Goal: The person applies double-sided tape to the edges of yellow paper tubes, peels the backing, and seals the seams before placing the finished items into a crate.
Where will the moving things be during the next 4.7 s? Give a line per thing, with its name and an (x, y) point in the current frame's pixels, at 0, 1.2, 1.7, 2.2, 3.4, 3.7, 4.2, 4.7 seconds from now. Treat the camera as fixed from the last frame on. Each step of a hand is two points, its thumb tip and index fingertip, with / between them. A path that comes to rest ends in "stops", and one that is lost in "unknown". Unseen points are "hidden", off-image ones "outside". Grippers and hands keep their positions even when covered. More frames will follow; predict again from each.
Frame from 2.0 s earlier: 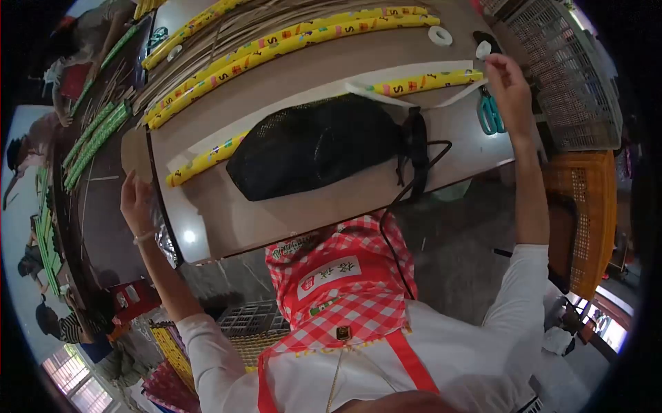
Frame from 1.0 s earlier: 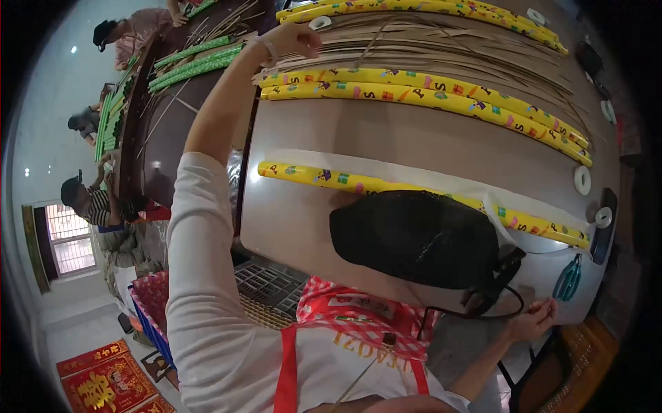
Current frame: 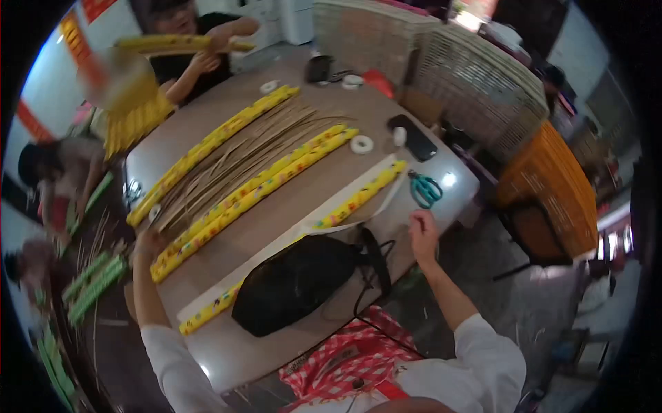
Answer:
long brown cardboard strip: hidden outside (351, 369) (275, 374) (236, 330) (246, 327) (262, 329) (259, 339)
left hand: (163, 238)/(161, 236) outside (279, 397)/(274, 393) (262, 387)/(253, 376) (201, 351)/(209, 352) (209, 349)/(218, 352) (227, 357)/(238, 350) (226, 364)/(229, 357)
right hand: (413, 219)/(412, 217) outside (410, 358)/(401, 338) (281, 367)/(287, 365) (268, 312)/(272, 311) (271, 311)/(272, 307) (279, 311)/(288, 314) (282, 315)/(287, 315)

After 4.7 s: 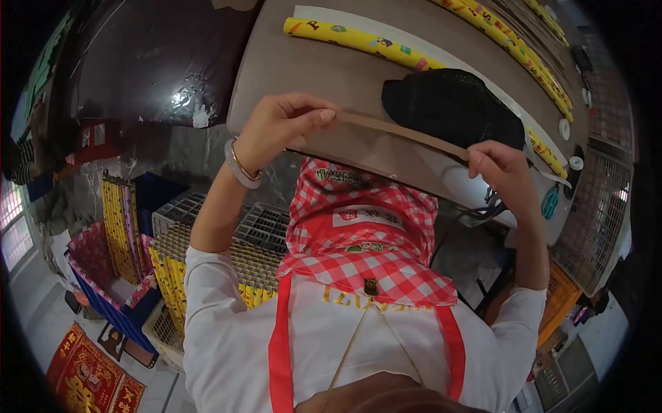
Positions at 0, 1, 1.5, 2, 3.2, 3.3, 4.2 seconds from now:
long brown cardboard strip: (419, 137) (395, 27) (388, 30) (390, 32) (393, 31) (394, 31) (445, 55)
left hand: (327, 114)/(334, 110) (289, 10)/(275, 4) stops
right hand: (474, 152)/(467, 154) (440, 39)/(429, 38) (436, 45)/(426, 43) (434, 46)/(427, 45) (436, 47)/(428, 45) (438, 47)/(429, 45) (491, 82)/(483, 75)

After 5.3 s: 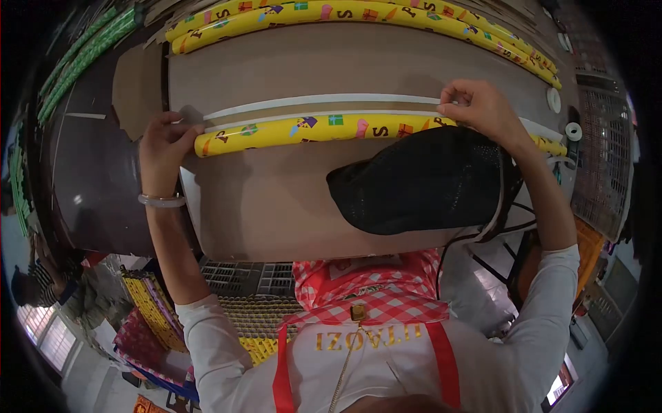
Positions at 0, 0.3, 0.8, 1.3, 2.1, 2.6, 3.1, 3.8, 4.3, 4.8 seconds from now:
long brown cardboard strip: (398, 105) (386, 106) (385, 107) (409, 104) (406, 96) (403, 97) (423, 103) (444, 110) (461, 113) (468, 115)
white tape backing strip: (559, 160) (559, 160) (559, 160) (559, 160) (559, 160) (559, 160) (559, 160) (559, 160) (559, 160) (545, 185)
left hand: (196, 128)/(181, 117) (198, 127)/(179, 116) (199, 127)/(197, 116) (227, 116)/(197, 119) (280, 111)/(215, 105) (205, 125)/(174, 110) (403, 87)/(386, 70) (404, 96)/(398, 56) (418, 108)/(438, 102) (410, 110)/(437, 109)
right hand: (445, 107)/(449, 106) (443, 109)/(449, 108) (444, 108)/(449, 105) (450, 113)/(450, 107) (443, 107)/(446, 102) (443, 105)/(444, 99) (440, 103)/(441, 94) (486, 105)/(484, 106) (504, 116)/(502, 119) (556, 139)/(557, 141)

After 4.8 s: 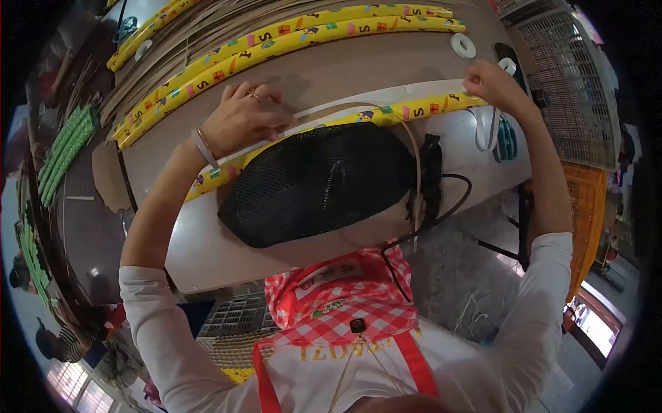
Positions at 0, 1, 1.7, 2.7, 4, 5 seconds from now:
long brown cardboard strip: (331, 112) (321, 113) (329, 112) (327, 114) (341, 108) (346, 105)
white tape backing strip: (484, 139) (529, 121) stops
left hand: (271, 136)/(292, 123) (271, 134)/(289, 121) (272, 135)/(290, 121) (273, 136)/(289, 122) (320, 116)/(402, 96) (324, 113)/(397, 86)
right hand: (471, 83)/(476, 84) (369, 100)/(378, 96) (434, 88)/(441, 93) (430, 87)/(438, 85) (433, 88)/(437, 83) (427, 87)/(431, 72)

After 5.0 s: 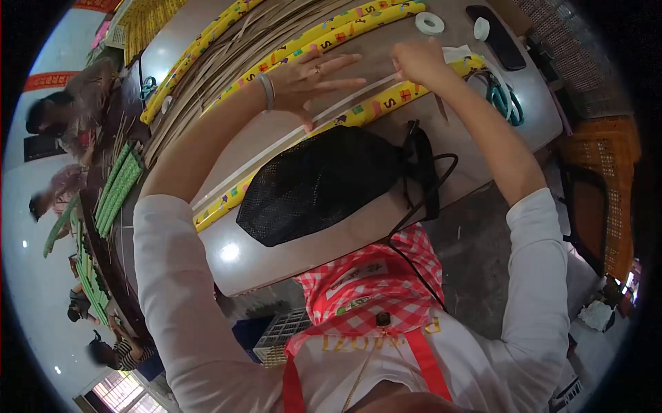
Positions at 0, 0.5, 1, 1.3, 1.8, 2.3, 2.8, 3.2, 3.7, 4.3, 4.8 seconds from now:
long brown cardboard strip: (326, 116) (316, 119) (223, 196) (218, 193) (403, 76) (407, 74) (410, 75) (402, 76) stops
left hand: (307, 128)/(359, 86) (281, 128)/(307, 123) (387, 96)/(395, 87) (379, 99)/(383, 88) (378, 101)/(393, 90) (377, 106)/(394, 90) (376, 96)/(393, 89) (380, 97)/(394, 90) (377, 104)/(394, 89) (377, 101)/(389, 87) (384, 96)/(387, 90)
right hand: (401, 76)/(400, 61) (401, 71)/(404, 66) (403, 75)/(406, 68) (402, 73)/(404, 65) (424, 58)/(424, 54) (437, 54)/(429, 53) (428, 49)/(424, 47) (422, 67)/(428, 63) (426, 66)/(430, 64) (427, 64)/(428, 62) (432, 65)/(424, 58)

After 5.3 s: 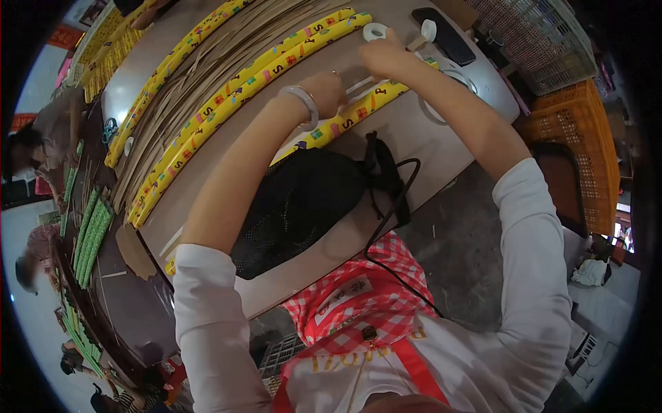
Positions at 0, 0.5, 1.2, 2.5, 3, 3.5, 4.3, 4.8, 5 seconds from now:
white tape backing strip: (460, 77) (460, 77) (446, 67) (428, 110) (426, 105) (430, 100) (454, 96) (409, 194) hidden
left hand: (333, 102)/(342, 103) (344, 97)/(350, 96) (345, 90)/(348, 87) (342, 105)/(337, 108) (344, 104)/(339, 105) (344, 105)/(338, 106) (343, 103)/(342, 104) (342, 99)/(342, 100) (341, 100)/(338, 101)
right hand: (380, 80)/(373, 66) (378, 77)/(372, 66) (372, 82)/(371, 77) (380, 72)/(384, 70) (398, 48)/(401, 48) (419, 34)/(421, 31) (442, 124)/(452, 108) (424, 202)/(421, 188) (408, 168)/(410, 156)

